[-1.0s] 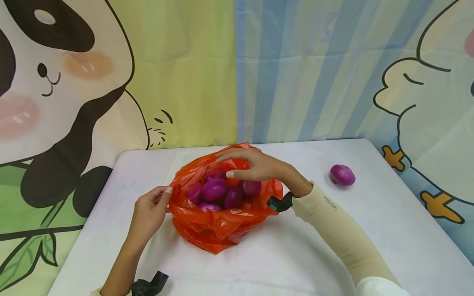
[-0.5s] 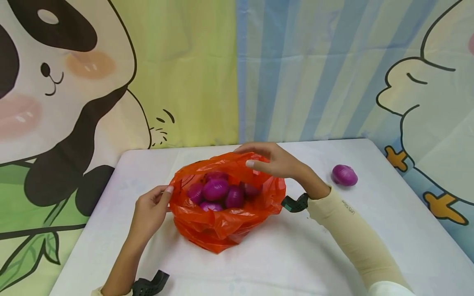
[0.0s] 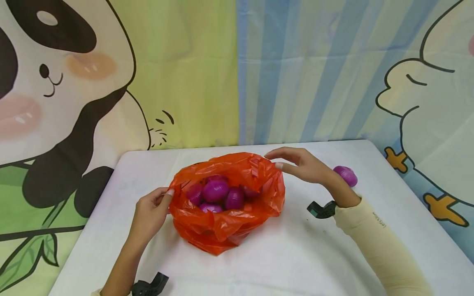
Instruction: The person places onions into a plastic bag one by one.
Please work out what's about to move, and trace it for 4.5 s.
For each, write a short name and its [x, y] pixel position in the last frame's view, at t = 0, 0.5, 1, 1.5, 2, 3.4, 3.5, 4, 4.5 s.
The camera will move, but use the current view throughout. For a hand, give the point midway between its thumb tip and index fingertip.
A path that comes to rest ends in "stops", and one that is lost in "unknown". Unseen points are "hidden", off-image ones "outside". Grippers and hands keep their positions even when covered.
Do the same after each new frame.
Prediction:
purple onion: [346, 175] [346, 175] [346, 175] [346, 175] [346, 175] [304, 165] [300, 169] [274, 195] [258, 216]
right hand: [271, 162] [311, 159] [349, 158] [346, 165] [339, 170] [298, 163] [293, 167] [267, 193] [253, 215]

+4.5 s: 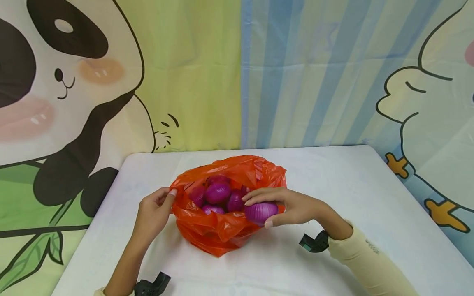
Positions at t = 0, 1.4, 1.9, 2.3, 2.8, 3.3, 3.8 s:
purple onion: [261, 212] [242, 173] [235, 168] [234, 163] [226, 166] [231, 176] [235, 178]
right hand: [255, 215] [231, 175] [224, 166] [223, 161] [213, 167] [215, 167] [218, 165]

